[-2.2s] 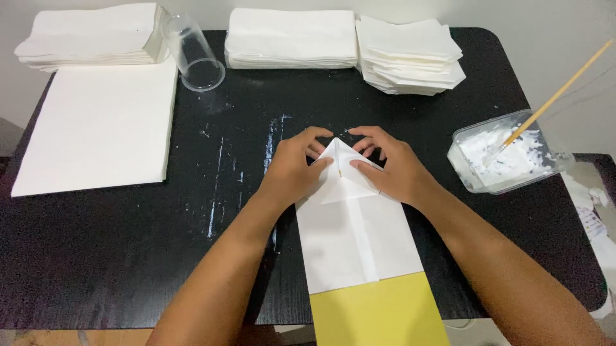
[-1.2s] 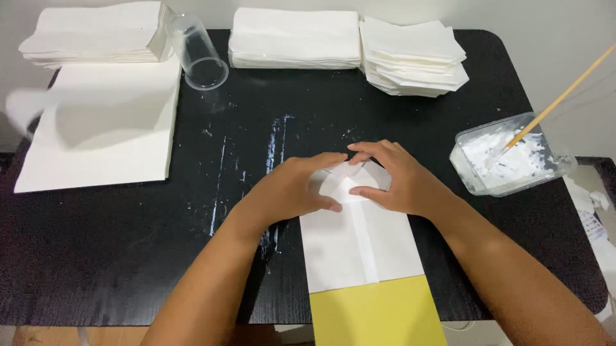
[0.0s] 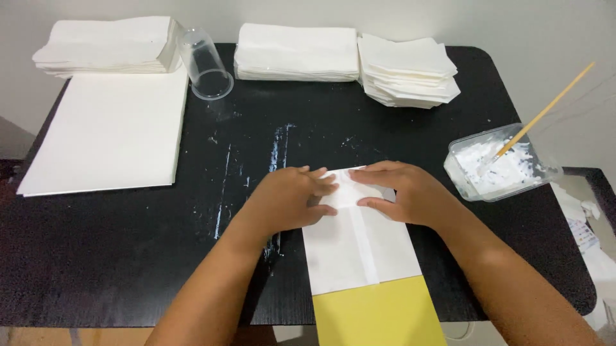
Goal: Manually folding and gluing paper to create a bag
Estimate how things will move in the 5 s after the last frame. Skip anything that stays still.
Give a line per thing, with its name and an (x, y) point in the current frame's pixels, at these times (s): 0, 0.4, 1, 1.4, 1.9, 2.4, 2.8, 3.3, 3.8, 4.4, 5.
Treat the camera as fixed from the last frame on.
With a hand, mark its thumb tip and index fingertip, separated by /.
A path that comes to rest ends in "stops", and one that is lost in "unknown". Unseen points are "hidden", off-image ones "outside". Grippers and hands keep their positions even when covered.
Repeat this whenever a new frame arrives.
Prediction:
white paper bag: (360, 232) (359, 229) (360, 226) (360, 226) (356, 228) (357, 229) (357, 231) (357, 231) (357, 226) (389, 199) (440, 107)
yellow cardboard template: (371, 300) (369, 299) (367, 297) (367, 299) (365, 302) (364, 303) (365, 304) (363, 303) (364, 301) (343, 273) (310, 119)
left hand: (334, 210)/(335, 186) (329, 202)/(321, 177) (339, 207)/(341, 189) (341, 208)/(341, 191) (323, 199)/(334, 185) (334, 214)/(342, 195) (335, 213)/(337, 197) (335, 212)/(338, 191) (334, 187)/(339, 180) (314, 151)/(317, 132) (284, 140)/(279, 124)
right hand: (362, 203)/(351, 176) (359, 202)/(355, 166) (359, 204)/(351, 183) (367, 185)/(362, 168) (363, 194)/(363, 178) (357, 207)/(357, 200) (365, 204)/(377, 201) (356, 210)/(355, 193) (357, 188)/(360, 165) (427, 162)/(434, 138) (516, 110)/(518, 112)

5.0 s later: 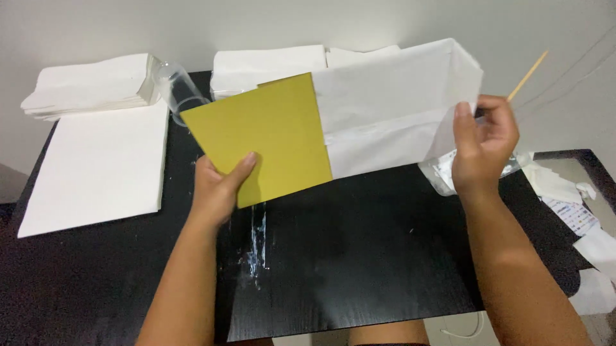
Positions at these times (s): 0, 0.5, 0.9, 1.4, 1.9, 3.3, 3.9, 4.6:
white paper bag: (397, 111) (387, 117) (480, 92) (441, 59) (375, 64) stops
yellow cardboard template: (284, 135) (275, 137) (271, 119) (200, 60) (220, 58) (330, 218) stops
left hand: (253, 158)/(250, 143) (240, 158)/(237, 141) (197, 149)/(188, 128) (142, 136)/(130, 120) (143, 129)/(140, 120) (163, 151)/(222, 139) (141, 226)/(133, 193) (94, 203)/(86, 175)
right hand: (463, 106)/(467, 107) (450, 109)/(455, 114) (564, 96)/(584, 84) (488, 64)/(489, 51) (374, 78)/(396, 68) (345, 178)/(363, 156) (343, 173)/(345, 163) (349, 166)/(350, 163)

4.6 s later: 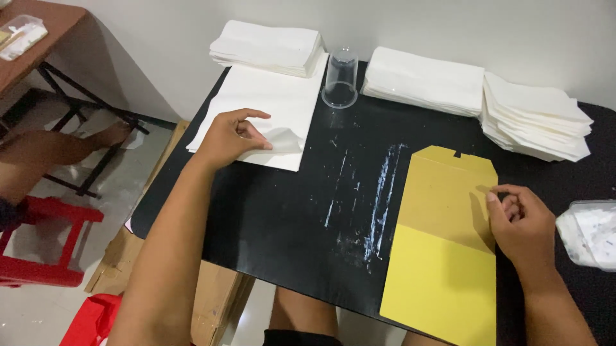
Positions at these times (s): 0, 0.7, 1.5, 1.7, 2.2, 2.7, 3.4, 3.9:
white paper sheet: (258, 113) (251, 108) (245, 101) (236, 97) (217, 98) (293, 137) (477, 244) (454, 210)
left hand: (270, 147)/(271, 123) (270, 148)/(272, 133) (252, 142)/(263, 128) (233, 133)/(248, 115) (149, 141)/(142, 133) (172, 166)/(172, 134) (369, 158)/(369, 172) (352, 155)/(354, 146)
right hand: (493, 196)/(492, 193) (294, 107)/(297, 91) (272, 67)/(266, 63) (271, 55)/(271, 61) (221, 42)/(221, 68) (396, 155)/(398, 143) (595, 223)/(584, 208) (556, 178)/(561, 171)

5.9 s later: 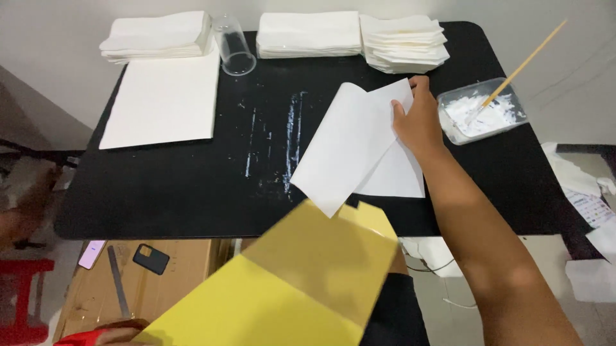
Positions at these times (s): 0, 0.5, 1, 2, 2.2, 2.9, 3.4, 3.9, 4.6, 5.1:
yellow cardboard template: hidden hidden (285, 252) (337, 175) (338, 175) (339, 174) (339, 175) (344, 157) (342, 164) (339, 172)
white paper sheet: (364, 146) (349, 156) (340, 134) (334, 130) stops
right hand: (397, 101)/(408, 86) (372, 115)/(380, 115) (368, 119)/(382, 96) (385, 114)/(378, 102) stops

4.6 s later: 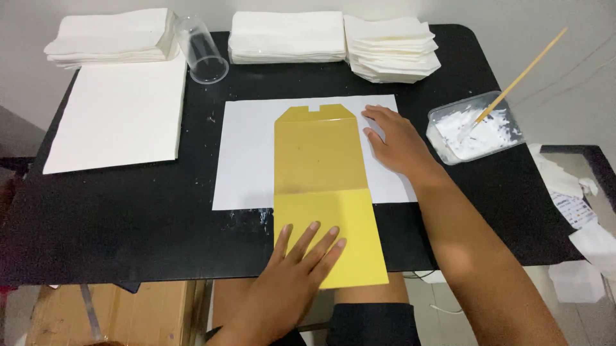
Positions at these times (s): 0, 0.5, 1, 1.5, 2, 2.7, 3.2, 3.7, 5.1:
yellow cardboard template: (322, 192) (319, 201) stops
left hand: (308, 281)/(342, 243) (313, 296)/(336, 257) (316, 308)/(335, 262) (337, 281)/(334, 233) (331, 176)/(319, 137) (331, 179)/(317, 140) (330, 180)/(317, 141) (330, 183)/(317, 142) (334, 195)/(317, 144)

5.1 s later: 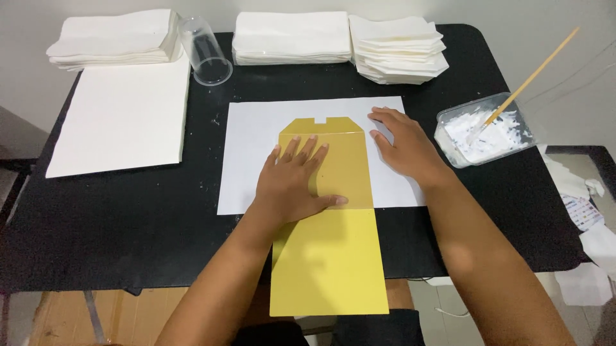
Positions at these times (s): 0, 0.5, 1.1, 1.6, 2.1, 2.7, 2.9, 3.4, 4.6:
white paper sheet: (320, 154) (320, 154) (318, 153) (294, 154) stops
left hand: (344, 200)/(326, 147) (343, 198)/(326, 147) (346, 202)/(324, 141) (332, 194)/(321, 139) (328, 178)/(322, 138) (335, 203)/(319, 149) (352, 326)/(352, 245) (324, 320)/(350, 256) (351, 229)/(338, 187)
right hand: (373, 130)/(370, 116) (374, 131)/(371, 117) (383, 122)/(413, 94) (327, 150)/(326, 101) (331, 148)/(330, 121) (325, 134)/(328, 113) (326, 136)/(329, 110) (325, 139)/(329, 111) (326, 133)/(324, 115)

